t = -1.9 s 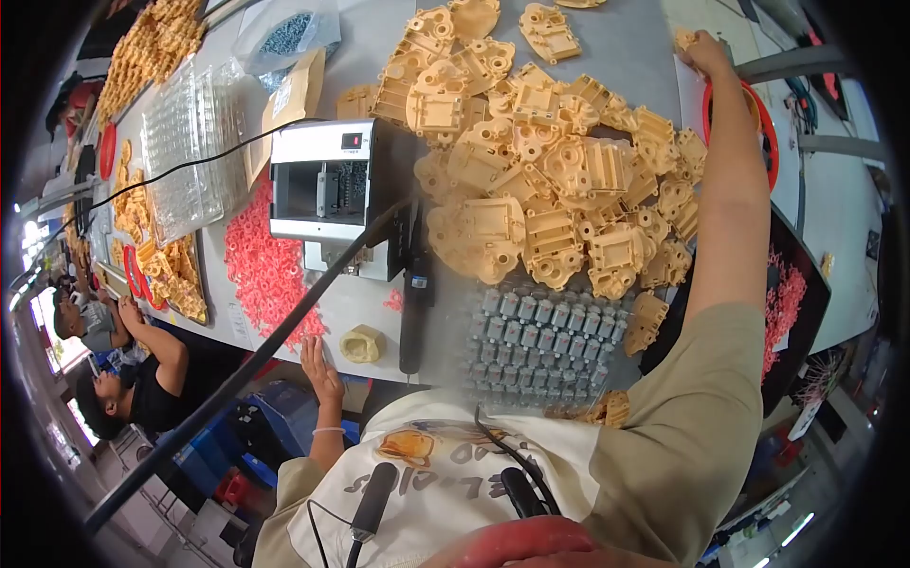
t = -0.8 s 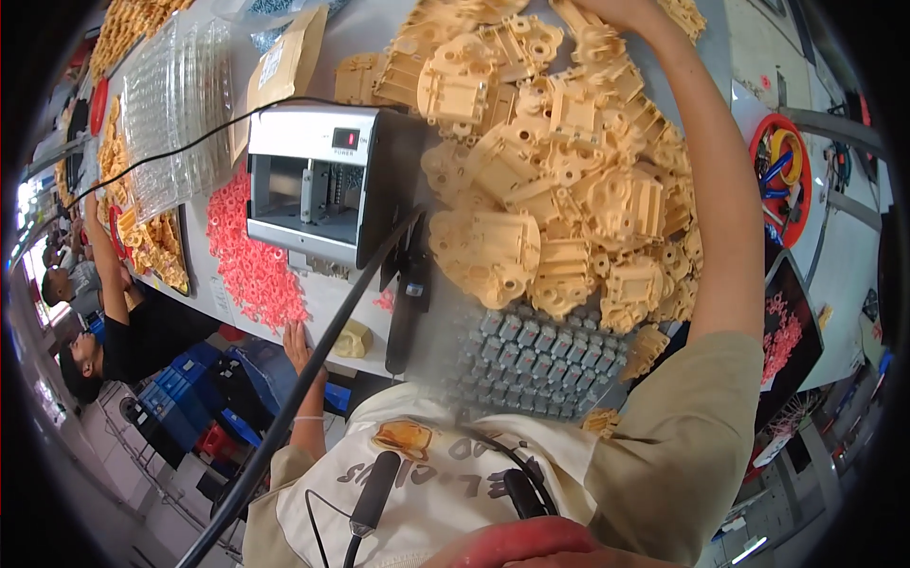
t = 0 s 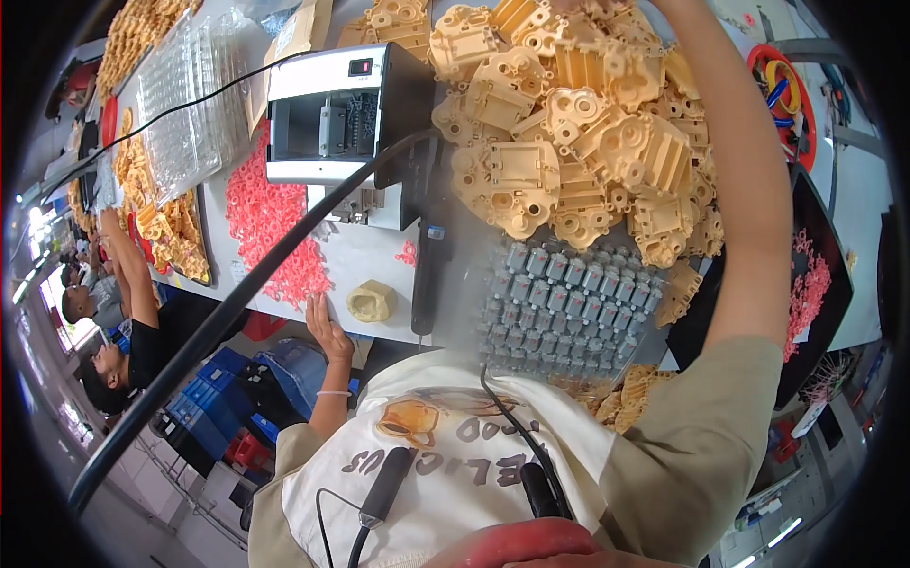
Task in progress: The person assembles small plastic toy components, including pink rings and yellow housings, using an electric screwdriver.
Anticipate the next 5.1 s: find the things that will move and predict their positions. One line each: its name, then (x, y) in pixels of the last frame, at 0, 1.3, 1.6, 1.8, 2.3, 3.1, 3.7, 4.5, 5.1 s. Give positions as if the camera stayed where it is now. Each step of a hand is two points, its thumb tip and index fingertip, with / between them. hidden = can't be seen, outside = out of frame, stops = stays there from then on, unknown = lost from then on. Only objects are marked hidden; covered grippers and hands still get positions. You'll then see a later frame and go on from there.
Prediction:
yellow plastic housing: hidden hidden hidden hidden hidden hidden (555, 143) (369, 310) (362, 316)
left hand: (333, 324)/(320, 297) (332, 320)/(316, 294) (333, 308)/(313, 293) (335, 303)/(318, 294) (341, 302)/(326, 300) (297, 227)/(276, 193) (292, 238)/(270, 208) (383, 335)/(364, 324) (383, 339)/(358, 315)
right hand: (541, 2)/outside (492, 23)/outside unknown

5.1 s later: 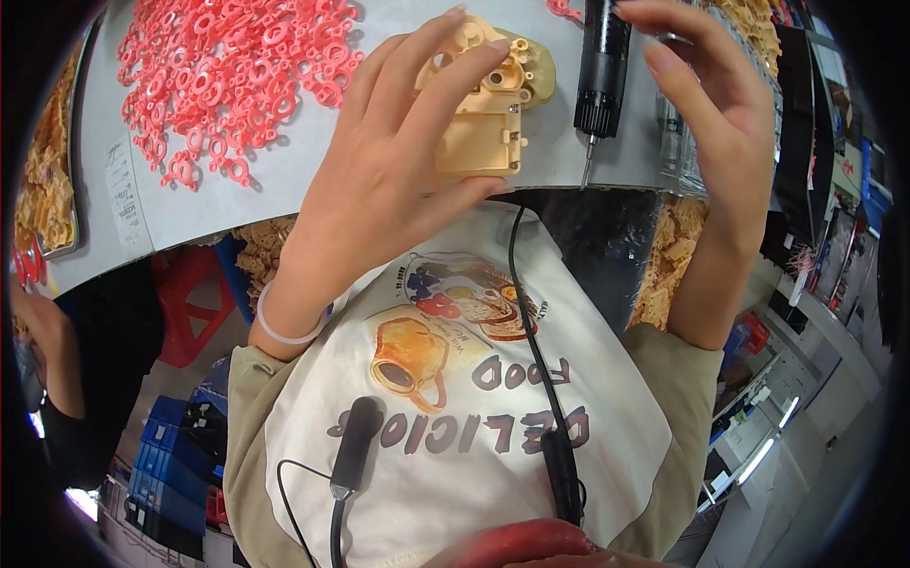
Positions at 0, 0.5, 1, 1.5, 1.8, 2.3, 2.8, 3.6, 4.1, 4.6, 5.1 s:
yellow plastic housing: (478, 102) (476, 107) (477, 109) (490, 106) (486, 109) (484, 108) (491, 111) (488, 115) (485, 117) (486, 117) (492, 123)
small silver motor: hidden hidden (772, 154) (682, 73) (512, 63) (503, 72) (511, 73) (508, 78) (500, 82) (498, 83) (516, 82)
pink plastic ring: hidden hidden hidden hidden hidden hidden outside (522, 67) (522, 74) (512, 76) (524, 83)
left hand: (493, 187)/(524, 53) (491, 172)/(511, 36) (501, 178)/(505, 39) (529, 188)/(544, 45) (518, 184)/(529, 32) (524, 185)/(541, 18) (523, 185)/(541, 9) (520, 193)/(545, 18) (525, 179)/(549, 22) (516, 163)/(536, 21) (513, 149)/(525, 29)
right hand: (634, 47)/(616, 17) (767, 160)/(773, 137) (769, 149)/(778, 144) (701, 98)/(713, 65) (547, 72)/(518, 23) (590, 66)/(560, 41) outside (564, 67)/(536, 44) (530, 86)/(522, 48) (533, 90)/(527, 57) (532, 106)/(536, 69)

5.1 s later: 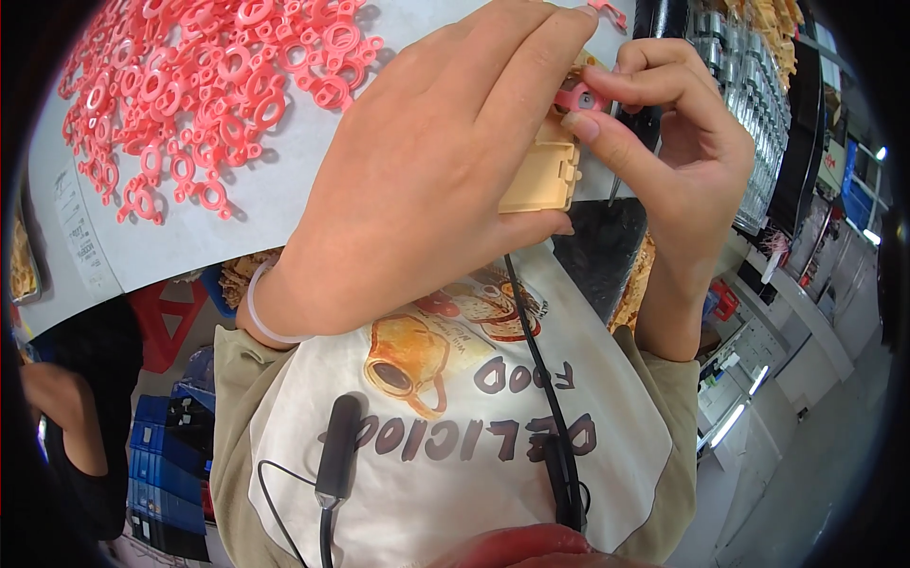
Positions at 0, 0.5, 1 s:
left hand: (557, 171)/(613, 48) (547, 167)/(598, 62) (576, 127)/(626, 58)
right hand: (583, 124)/(598, 86) (572, 127)/(593, 94) (642, 20)/(713, 9)

